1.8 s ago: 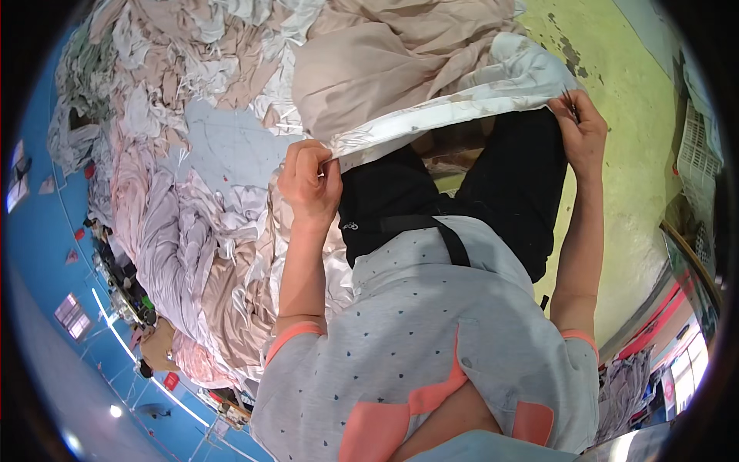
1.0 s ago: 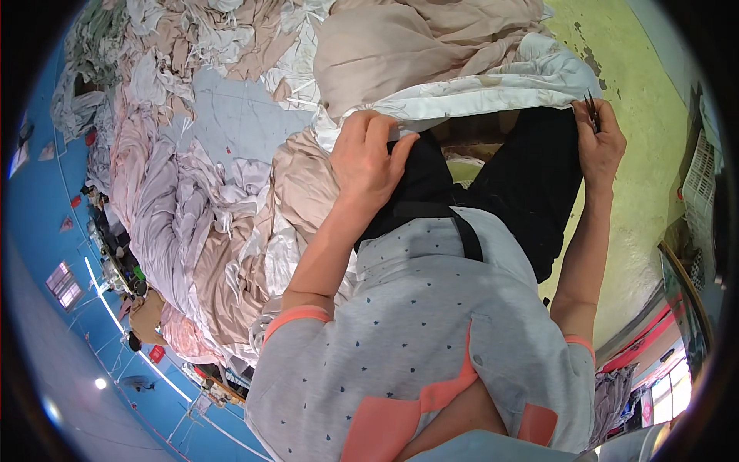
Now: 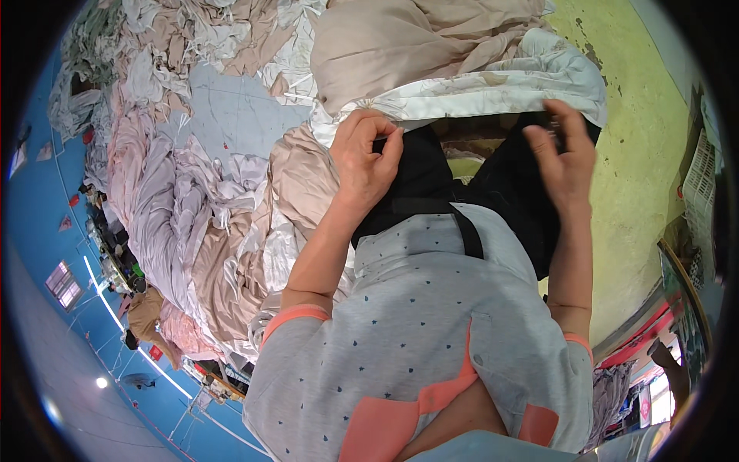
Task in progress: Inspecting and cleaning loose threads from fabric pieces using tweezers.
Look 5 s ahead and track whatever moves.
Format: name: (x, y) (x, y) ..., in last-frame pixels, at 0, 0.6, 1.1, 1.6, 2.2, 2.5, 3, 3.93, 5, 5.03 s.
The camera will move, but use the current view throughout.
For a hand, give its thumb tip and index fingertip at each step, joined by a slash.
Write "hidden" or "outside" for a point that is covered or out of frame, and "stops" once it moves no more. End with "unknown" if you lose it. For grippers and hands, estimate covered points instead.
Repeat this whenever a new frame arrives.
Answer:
white and beige fabric sheet: (445, 74) (443, 75) (446, 74) (461, 74) (489, 50) (488, 36) (432, 35) (436, 26) (508, 18) (509, 18)
small black thread snips: (555, 131) (408, 127) (411, 124) (567, 134) (574, 105) (600, 117) (634, 102) (633, 95) (624, 46) (616, 42)
left hand: (397, 132)/(390, 133) (395, 133)/(385, 134) (398, 133)/(388, 133) (470, 160)/(473, 156) (528, 109)/(524, 97) (419, 1)/(418, 5) (289, 19)/(285, 24) (219, 39)/(226, 35) (598, 15)/(600, 14) (594, 2)/(598, 3)
right hand: (532, 128)/(544, 106) (432, 139)/(423, 120) (434, 134)/(425, 119) (558, 142)/(572, 128) (567, 116)/(574, 92) (585, 124)/(593, 125) (617, 110)/(624, 110) (620, 103)/(627, 106) (602, 54)/(604, 53) (594, 48)/(596, 45)

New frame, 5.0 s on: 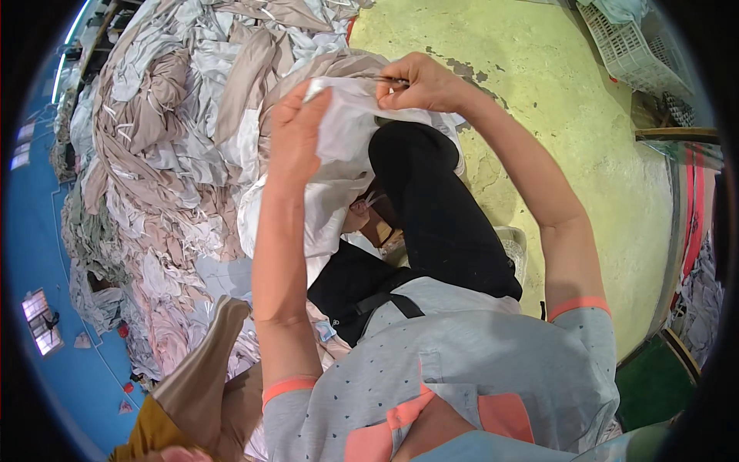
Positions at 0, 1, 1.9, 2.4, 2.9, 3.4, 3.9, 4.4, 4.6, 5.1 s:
white and beige fabric sheet: (331, 144) (251, 225) (294, 209) (283, 205) (282, 209) (273, 210) (273, 210) (279, 217) stops
small black thread snips: (393, 81) (339, 152) (307, 184) (311, 184) (299, 185) (286, 236) (288, 235) (285, 235) (288, 222) (361, 139)
left hand: (333, 96)/(341, 87) (100, 341)/(99, 324) (261, 314)/(257, 315) (294, 230)/(275, 229) (275, 241)/(278, 242) stops
right hand: (382, 109)/(384, 102) (330, 162)/(323, 144) (305, 199)/(315, 189) (308, 199)/(317, 193) (297, 199)/(293, 183) (297, 237)/(284, 230) (298, 235)/(286, 228) (295, 234)/(285, 227) (298, 222)/(287, 215) (362, 154)/(358, 140)

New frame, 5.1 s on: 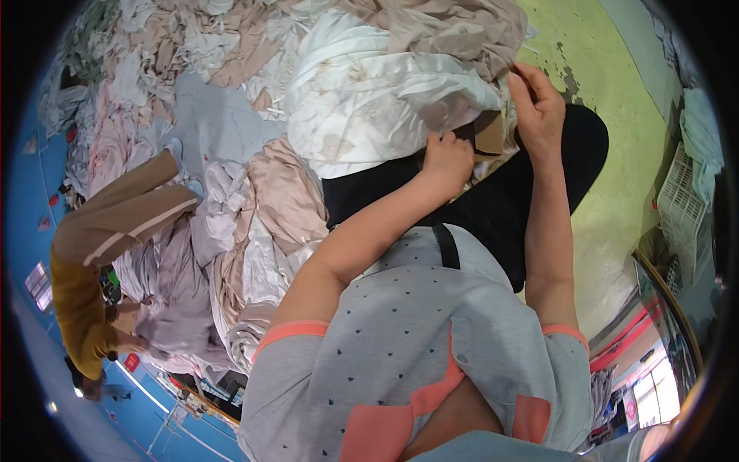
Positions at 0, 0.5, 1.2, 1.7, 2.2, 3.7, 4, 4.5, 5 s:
white and beige fabric sheet: (387, 87) (396, 71) (442, 49) (435, 41) (442, 7) (485, 28) (503, 24) (513, 42) (498, 51)
small black thread snips: (516, 72) (573, 71) (607, 74) hidden hidden hidden hidden hidden hidden
open cardboard box: (485, 136) (464, 140) (557, 80) (568, 68) stops
low wooden stool with pale cushion: (485, 173) (485, 173) (485, 173) (435, 194) (471, 184) (571, 137) (557, 152) (556, 167) (560, 196)
left hand: (459, 167)/(461, 158) (386, 87)/(354, 39) (363, 75)/(344, 40) (394, 67)/(384, 27) (416, 36)/(403, 8) (520, 49)/(502, 45) (526, 63)/(506, 53) (515, 88)/(496, 69) (493, 81)/(475, 63)
right hand: (506, 83)/(509, 68) (498, 132)/(504, 136) (600, 75)/(602, 77) (438, 217)/(438, 223) (478, 206)/(480, 212) (578, 167)/(575, 167) (553, 176)/(554, 175) (554, 179)/(558, 183) (559, 200)/(567, 205)

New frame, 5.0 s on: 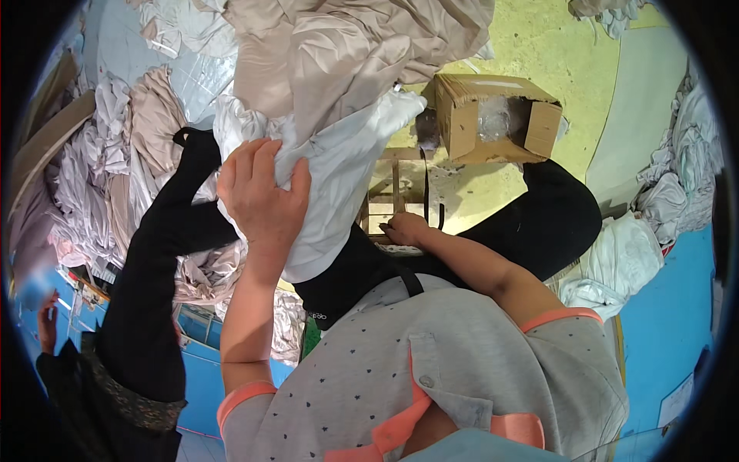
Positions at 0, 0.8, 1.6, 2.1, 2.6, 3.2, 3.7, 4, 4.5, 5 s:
white and beige fabric sheet: (329, 127) (335, 100) (362, 68) (336, 218) (363, 144) (389, 147) (397, 138) (391, 151) (371, 167) (376, 163)
small black thread snips: hidden hidden hidden (491, 197) (531, 192) (475, 238) (433, 218) (444, 221) (402, 286) (392, 282)
low wooden stool with pale cushion: (398, 214) (468, 188) (475, 211) (481, 232) stops
left hand: (298, 163)/(280, 143) (334, 168)/(314, 160) (398, 207)/(391, 200) (284, 409)/(283, 405) (297, 249)/(299, 246) (364, 285)/(352, 292) (382, 239)/(379, 242) (359, 265)/(363, 262) (343, 307)/(349, 300) (353, 312)/(360, 305)
right hand: (382, 227)/(394, 231) (473, 196)/(478, 188) (513, 143)/(512, 136) (461, 206)/(456, 193) (477, 200)/(475, 179) (439, 242)/(446, 236) (412, 226)/(406, 216) (421, 231)/(413, 213) (413, 282)/(401, 289) (409, 276)/(396, 285)

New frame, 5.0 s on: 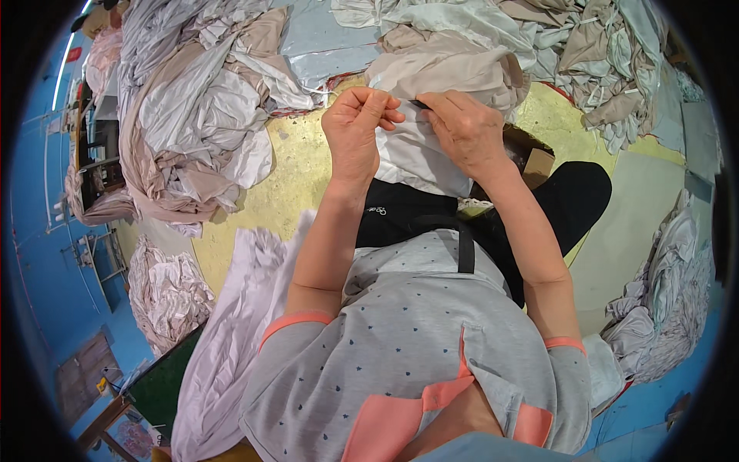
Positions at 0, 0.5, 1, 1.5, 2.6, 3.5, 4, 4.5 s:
white and beige fabric sheet: (425, 92) (438, 103) (438, 103) (449, 105) (450, 88) (420, 92) (423, 84) (431, 83)
small black thread snips: (420, 104) (579, 107) (577, 142) (520, 79) (454, 90) (465, 88) (471, 88) (479, 95)
left hand: (380, 92)/(385, 99) (545, 175)/(538, 182) (521, 174)/(523, 169) (467, 70)/(448, 47) (429, 93)/(432, 82) (431, 91)/(427, 93) (442, 93)/(435, 93) (439, 93)/(430, 94)
right hand: (433, 115)/(425, 99) (574, 120)/(582, 105) (572, 148)/(578, 134) (509, 73)/(508, 58) (435, 95)/(436, 86) (448, 95)/(445, 87) (453, 95)/(452, 87) (460, 97)/(458, 92)

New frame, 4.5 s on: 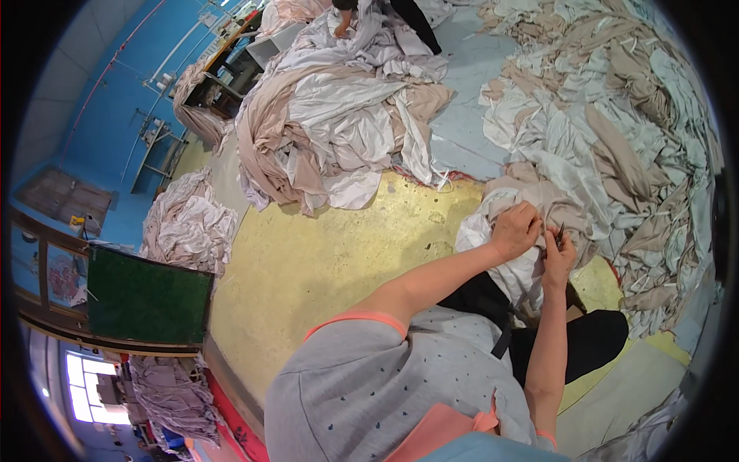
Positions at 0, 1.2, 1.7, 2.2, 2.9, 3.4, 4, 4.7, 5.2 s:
white and beige fabric sheet: (531, 214) (517, 215) (523, 231) (530, 230) (535, 226) stops
small black thread snips: (560, 237) (544, 242) (530, 273) (513, 266) (551, 258) (546, 260) (553, 275) (544, 261) (541, 261)
left hand: (538, 221)/(533, 218) (504, 230)/(498, 216) (493, 221)/(491, 220) (520, 213)/(518, 204) (532, 233)/(534, 234) (534, 241)/(532, 246) (537, 246)/(538, 248) stops
right hand: (547, 232)/(548, 228) (533, 238)/(535, 239) (517, 263)/(519, 266) (501, 264)/(507, 264) (545, 246)/(550, 239) (539, 253)/(543, 248) (539, 264)/(546, 264) (539, 269)/(549, 256) (541, 270)/(548, 257)

